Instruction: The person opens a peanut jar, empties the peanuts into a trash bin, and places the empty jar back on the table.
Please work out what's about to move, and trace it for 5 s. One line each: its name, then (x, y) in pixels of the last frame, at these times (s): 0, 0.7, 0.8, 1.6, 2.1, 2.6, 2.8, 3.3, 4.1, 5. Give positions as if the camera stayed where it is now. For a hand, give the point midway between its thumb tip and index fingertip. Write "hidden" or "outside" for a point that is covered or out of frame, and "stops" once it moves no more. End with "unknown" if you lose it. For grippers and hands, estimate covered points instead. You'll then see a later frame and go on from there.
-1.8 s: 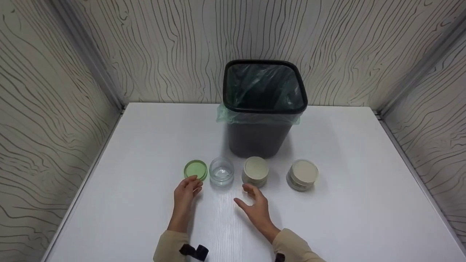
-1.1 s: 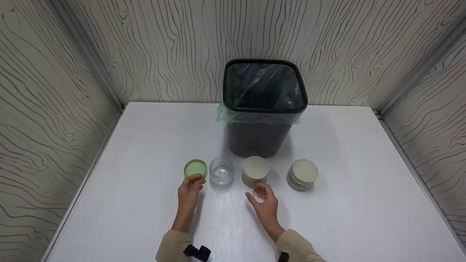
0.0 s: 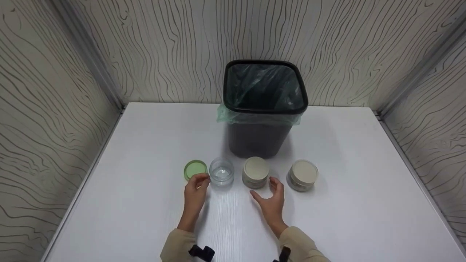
left hand: (214, 183) (218, 183) (219, 183) (224, 182) (229, 182) (231, 182) (232, 183) (234, 184) (233, 183) (244, 187)
right hand: (266, 191) (264, 183) (264, 183) (261, 179) (261, 179) (262, 178) (262, 178) (263, 180) (263, 181) (260, 188)

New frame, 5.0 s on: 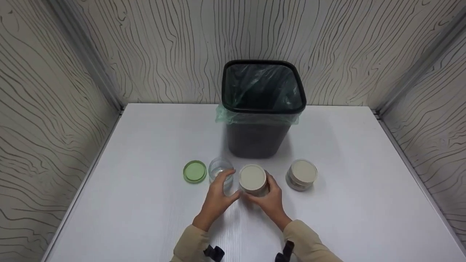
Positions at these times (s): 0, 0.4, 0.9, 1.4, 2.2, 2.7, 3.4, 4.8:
clear glass jar: (255, 186) (255, 187) (252, 190) (250, 194) (248, 197) (252, 190) (261, 182) (261, 182)
beige round jar lid: (253, 177) (252, 178) (249, 183) (246, 188) (243, 192) (249, 183) (258, 174) (258, 174)
left hand: (243, 187) (246, 187) (249, 190) (253, 194) (254, 197) (258, 189) (267, 181) (264, 180)
right hand: (260, 188) (259, 190) (257, 192) (253, 197) (251, 200) (256, 192) (265, 184) (265, 183)

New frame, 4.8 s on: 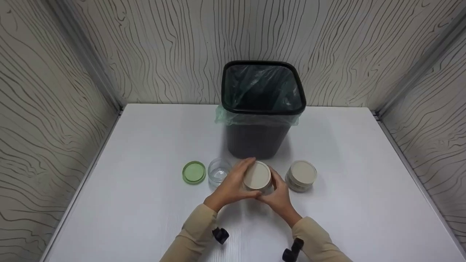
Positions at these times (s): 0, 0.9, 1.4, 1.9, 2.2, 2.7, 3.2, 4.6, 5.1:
beige round jar lid: (257, 175) (256, 176) (256, 177) (257, 180) (257, 179) (256, 179) (256, 182) stops
left hand: (264, 182) (264, 182) (264, 183) (264, 186) (265, 185) (265, 185) (264, 188) stops

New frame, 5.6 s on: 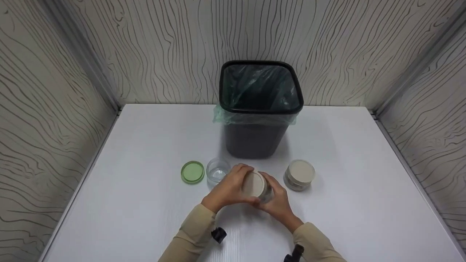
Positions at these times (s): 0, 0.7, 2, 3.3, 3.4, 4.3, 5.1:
clear glass jar: (261, 188) (262, 188) (268, 185) (273, 180) stops
right hand: (261, 192) (262, 193) (269, 191) (279, 188) stops

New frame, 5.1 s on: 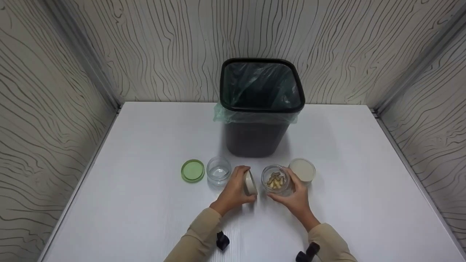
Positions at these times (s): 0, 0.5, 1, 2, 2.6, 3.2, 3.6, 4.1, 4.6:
clear glass jar: (276, 180) (277, 180) (277, 180) (278, 180) (277, 178) (281, 174) stops
left hand: (258, 188) (256, 184) (256, 183) (256, 183) (261, 180) (258, 166) (257, 158) (244, 137) (229, 118)
right hand: (282, 186) (283, 187) (283, 187) (283, 187) (284, 185) (287, 181) stops

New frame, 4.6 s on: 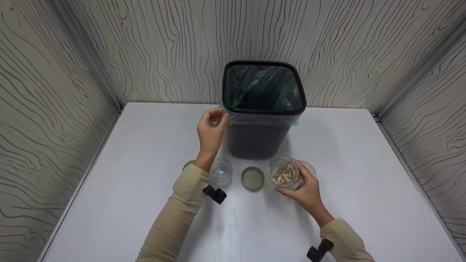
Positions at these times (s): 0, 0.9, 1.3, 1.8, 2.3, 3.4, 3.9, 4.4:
clear glass jar: (284, 173) (294, 164) (298, 159) (307, 148) (310, 135) (318, 102) (317, 93) (310, 90)
left hand: (231, 119) (231, 109) stops
right hand: (289, 180) (299, 171) (304, 167) (312, 155) (314, 143) (322, 110) (324, 100) (318, 95)

